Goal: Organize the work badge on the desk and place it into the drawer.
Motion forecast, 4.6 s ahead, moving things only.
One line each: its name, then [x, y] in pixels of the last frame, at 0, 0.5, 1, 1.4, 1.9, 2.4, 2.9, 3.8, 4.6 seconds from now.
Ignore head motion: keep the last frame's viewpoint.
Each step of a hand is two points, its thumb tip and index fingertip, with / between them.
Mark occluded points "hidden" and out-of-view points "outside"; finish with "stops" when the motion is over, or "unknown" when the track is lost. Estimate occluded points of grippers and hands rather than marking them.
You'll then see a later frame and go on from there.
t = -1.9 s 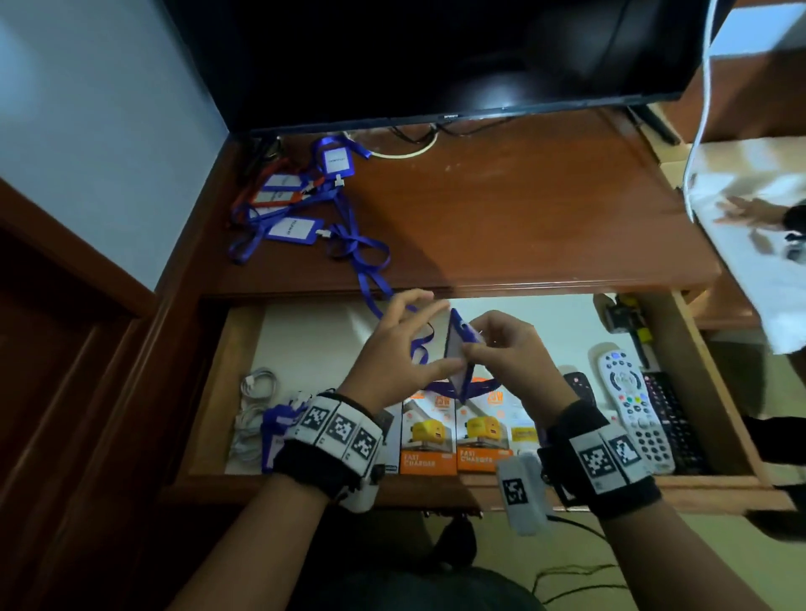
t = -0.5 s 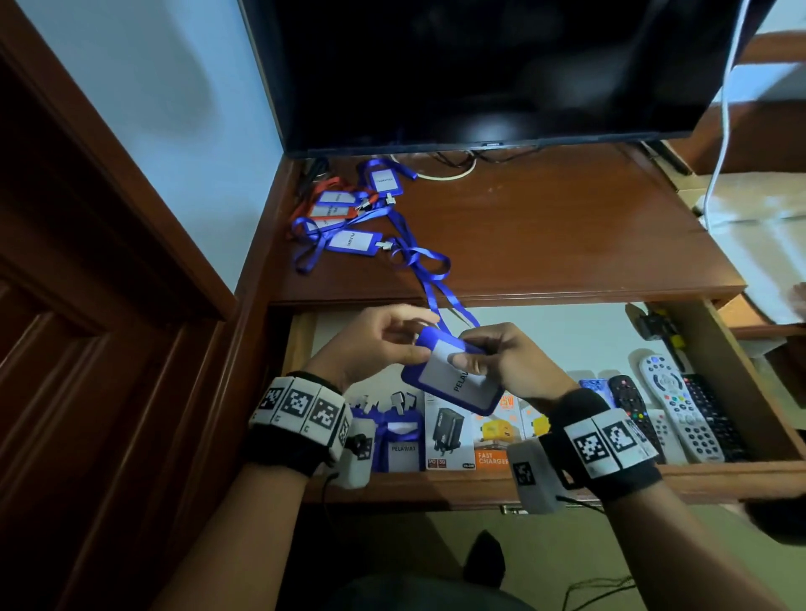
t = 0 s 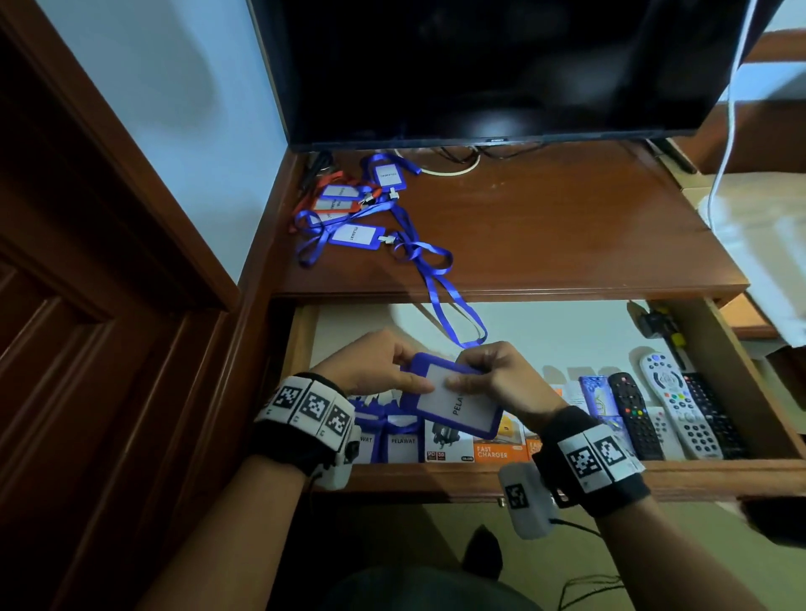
blue badge holder with lanyard: [453, 396] [421, 367] [385, 346] [436, 383] [438, 400] [440, 347] [396, 330] [457, 368] [484, 302]
left hand: [432, 386]/[435, 377] [394, 368]/[395, 364] [370, 354]/[366, 353] [417, 381]/[410, 381] [404, 388]/[413, 381] [406, 351]/[412, 345] [376, 338]/[376, 342] [423, 363]/[433, 351] [459, 311]/[464, 296]
right hand: [446, 381]/[456, 389] [444, 382]/[450, 396] [406, 411]/[415, 434] [421, 350]/[435, 371] [437, 352]/[465, 375] [434, 378]/[442, 382] [395, 363]/[396, 386] [445, 319]/[456, 330] [483, 337]/[486, 342]

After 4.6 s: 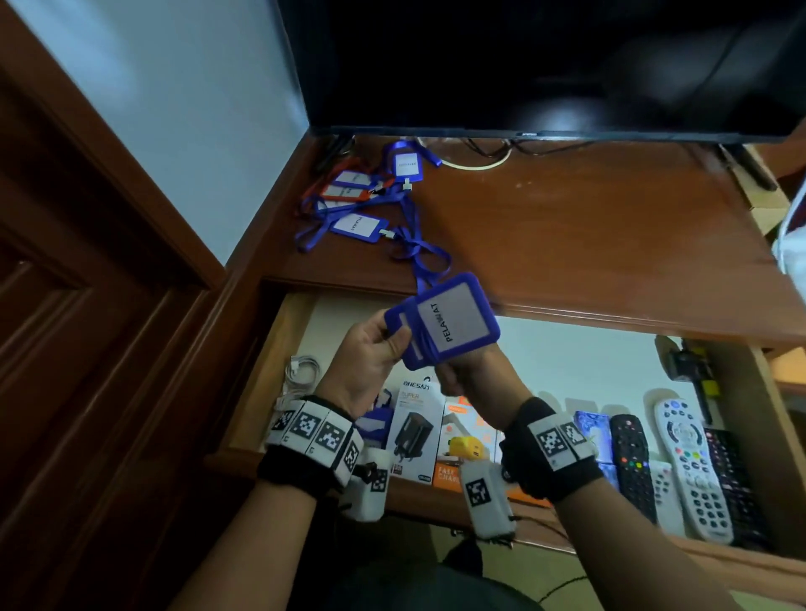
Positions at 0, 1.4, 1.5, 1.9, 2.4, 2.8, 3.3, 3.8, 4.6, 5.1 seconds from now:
blue badge holder with lanyard: [442, 321] [374, 443] [375, 445] [366, 440] stops
blue badge holder with lanyard: [359, 226] [359, 226] [359, 226] [364, 240] [380, 278] [375, 269] [341, 213] [438, 312] [395, 396] [389, 348]
left hand: [407, 328]/[421, 311] [377, 403]/[380, 397] [379, 407]/[382, 400] [379, 334]/[379, 336] [366, 285]/[377, 248] [373, 287]/[375, 263] [358, 220]/[341, 196] [458, 333]/[440, 287] [410, 383]/[407, 367] [372, 322]/[347, 334]
right hand: [440, 358]/[441, 365] [377, 256]/[380, 231] [375, 259]/[382, 241] [383, 285]/[386, 264] [401, 295]/[404, 282] [403, 250]/[399, 253] [506, 287]/[497, 280] [491, 312]/[488, 300] [401, 361]/[418, 366] [389, 364]/[385, 369]

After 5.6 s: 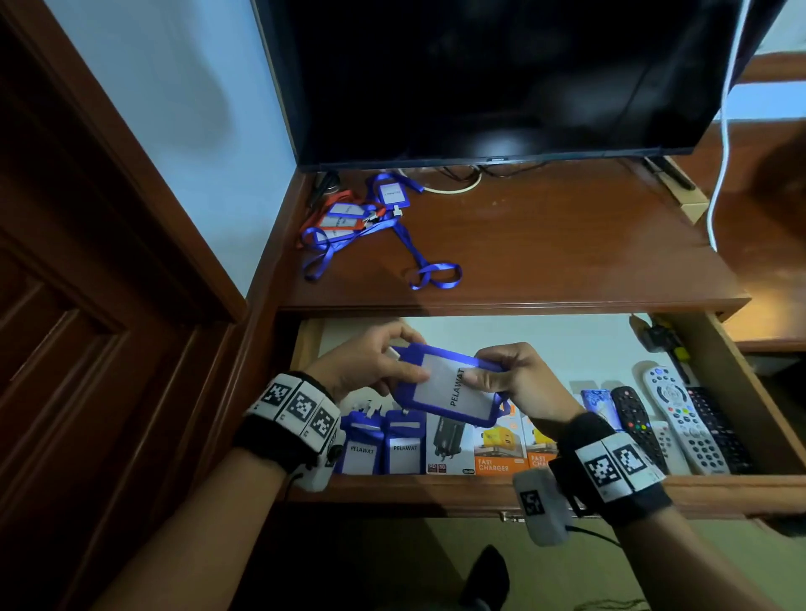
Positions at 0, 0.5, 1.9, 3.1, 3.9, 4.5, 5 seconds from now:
blue badge holder with lanyard: [448, 385] [440, 409] [434, 419] [417, 319] [443, 412] [487, 316] [425, 351]
left hand: [429, 377]/[423, 352] [410, 406]/[414, 403] [416, 416]/[412, 413] [396, 321]/[392, 322] [415, 401]/[413, 398] [455, 321]/[455, 308] [393, 356]/[395, 351]
right hand: [457, 370]/[488, 392] [448, 395]/[454, 403] [445, 375]/[437, 388] [407, 369]/[414, 403] [431, 374]/[452, 391] [468, 326]/[462, 328] [441, 338]/[435, 346]

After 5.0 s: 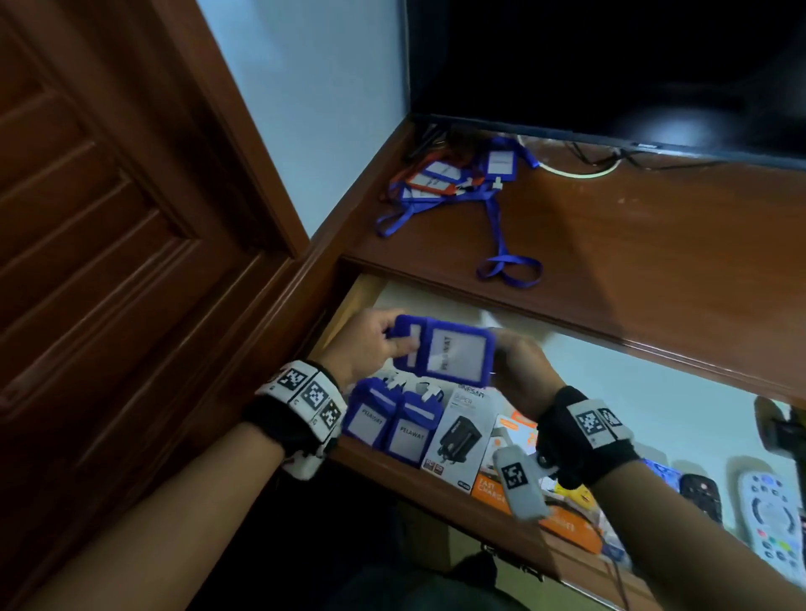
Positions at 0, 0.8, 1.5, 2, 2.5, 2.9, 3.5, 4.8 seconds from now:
blue badge holder with lanyard: [443, 350] [372, 411] [384, 357] [384, 357] [384, 357] [384, 357] [384, 357] hidden
blue badge holder with lanyard: [443, 171] [443, 171] [443, 171] [461, 176] [448, 189] [448, 185] [424, 110] outside
left hand: [414, 342]/[417, 337] [386, 393]/[382, 390] [441, 183]/[456, 181] [457, 184]/[461, 161] [439, 214]/[445, 178] [439, 196]/[447, 172] [414, 118]/[425, 95] outside
right hand: [475, 340]/[463, 347] [535, 264]/[561, 266] [517, 271]/[553, 271] [519, 274]/[553, 270] [519, 274]/[553, 271] [519, 273]/[553, 271] [509, 265]/[554, 266] [656, 92]/[639, 100]

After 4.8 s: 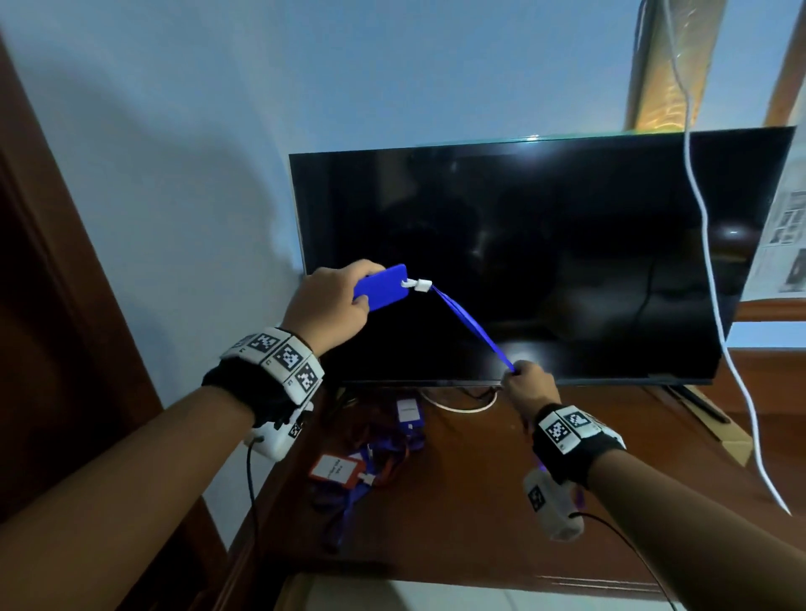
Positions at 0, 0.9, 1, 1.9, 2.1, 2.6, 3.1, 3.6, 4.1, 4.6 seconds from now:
blue badge holder with lanyard: [382, 287] [481, 398] [486, 411] [445, 401] [441, 381] [443, 419] [456, 403] [420, 396] [434, 421] [467, 497]
left hand: [359, 296]/[382, 268] [459, 399]/[494, 386] [472, 427]/[502, 389] [449, 351]/[437, 351] [428, 327]/[419, 334] [426, 409]/[432, 387] [432, 391]/[425, 394] [397, 390]/[390, 393] [416, 412]/[391, 425] [440, 478]/[426, 479]
right hand: [508, 377]/[500, 382] [513, 398]/[527, 416] [520, 398]/[540, 402] [449, 377]/[454, 375] [442, 376]/[433, 376] [438, 384]/[454, 418] [474, 401]/[464, 410] [486, 445]/[510, 486] [434, 452]/[455, 491] [473, 426]/[500, 455]

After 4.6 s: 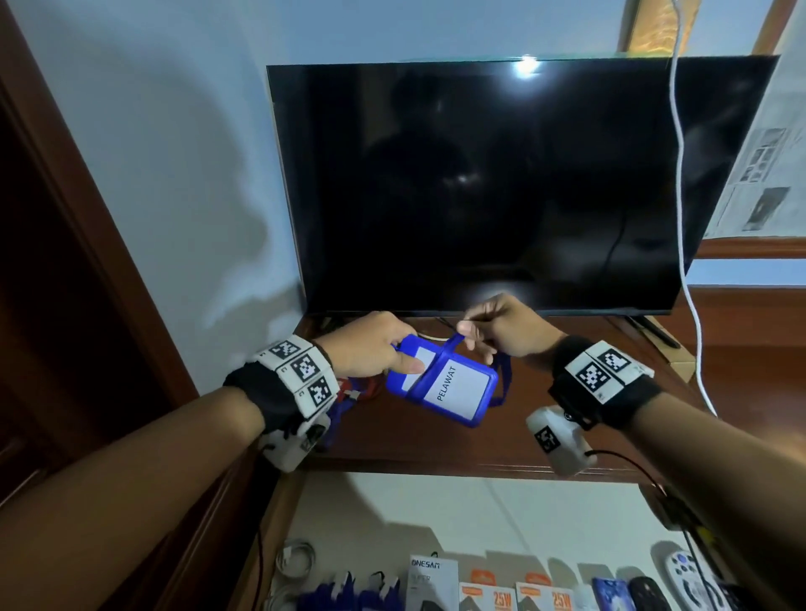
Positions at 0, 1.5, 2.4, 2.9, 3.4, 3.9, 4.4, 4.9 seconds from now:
blue badge holder with lanyard: [442, 380] [455, 434] [465, 345] [429, 437] [359, 570] outside outside outside
left hand: [419, 367]/[407, 368] [431, 415]/[418, 413] [427, 345]/[435, 336] [400, 431]/[397, 435] [357, 552]/[348, 545] [340, 607]/[339, 600] [330, 608]/[357, 580] outside/[352, 597]
right hand: [450, 325]/[473, 348] [440, 389]/[465, 402] [442, 383]/[449, 406] [431, 466]/[424, 477] [412, 470]/[406, 477] [348, 418]/[346, 425] [333, 395]/[327, 377] [341, 401]/[338, 401]

